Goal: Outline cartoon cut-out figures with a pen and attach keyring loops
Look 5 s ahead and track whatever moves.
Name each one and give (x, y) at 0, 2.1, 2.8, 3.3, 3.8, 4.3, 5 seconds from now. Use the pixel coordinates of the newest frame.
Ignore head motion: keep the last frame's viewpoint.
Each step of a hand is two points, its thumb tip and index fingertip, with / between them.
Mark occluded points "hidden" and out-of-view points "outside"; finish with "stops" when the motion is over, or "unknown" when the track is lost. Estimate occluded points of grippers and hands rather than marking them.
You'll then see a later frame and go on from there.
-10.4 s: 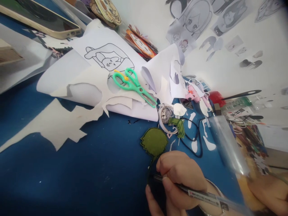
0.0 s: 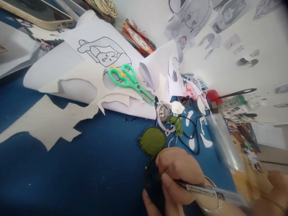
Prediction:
clear black gel pen: (199, 190) (202, 199) (201, 201) (201, 202) (200, 198) stops
left hand: (159, 194)/(162, 176) (169, 189)/(169, 182) (162, 176)/(162, 175) (168, 178)/(169, 174) (164, 192)/(166, 187) (169, 188)/(167, 181) (166, 184)/(166, 182)
right hand: (151, 176)/(171, 189) (151, 193)/(169, 200) (149, 192)/(174, 195) (146, 189)/(169, 192) (165, 185)/(181, 193) (155, 185)/(172, 194) (144, 187)/(172, 194)

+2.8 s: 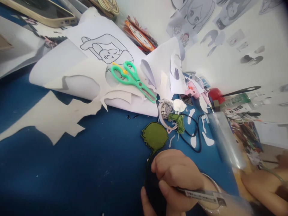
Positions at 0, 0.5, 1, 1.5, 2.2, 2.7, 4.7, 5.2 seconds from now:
clear black gel pen: (202, 196) (202, 198) (202, 193) (202, 194) (202, 194) (201, 193) (227, 162) (216, 144)
left hand: (163, 173)/(163, 172) (170, 175)/(170, 171) (165, 189)/(167, 184) (170, 185)/(168, 178) (167, 181)/(168, 179) (175, 189)/(175, 184) unknown
right hand: (151, 188)/(175, 191) (148, 184)/(171, 188) (166, 180)/(183, 188) (157, 180)/(174, 189) (146, 182)/(173, 190) (160, 178)/(176, 187) (208, 148)/(197, 150) (196, 121)/(189, 118)

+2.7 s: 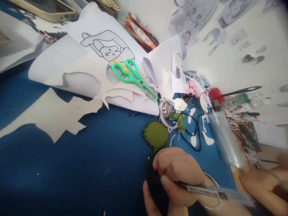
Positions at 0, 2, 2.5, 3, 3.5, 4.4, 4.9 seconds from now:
clear black gel pen: (202, 191) (229, 161) (217, 143) (200, 127) (197, 123) (187, 129) (188, 131)
green hair-shaped cut-out with thin tail: (156, 135) (156, 135) (156, 135) (156, 135) (152, 131) (127, 93) (136, 92)
small green clothing cut-out: (179, 121) (179, 121) (176, 116) (174, 118) (173, 116) (168, 114) (173, 117)
clear pen cap: hidden hidden hidden hidden (156, 109) (109, 56) (178, 141)
right hand: (161, 177)/(177, 186) (210, 147)/(199, 149) (197, 120)/(190, 117) (193, 112)/(184, 107) (190, 118)/(189, 108) (180, 123)/(179, 112) (189, 123)/(188, 114)

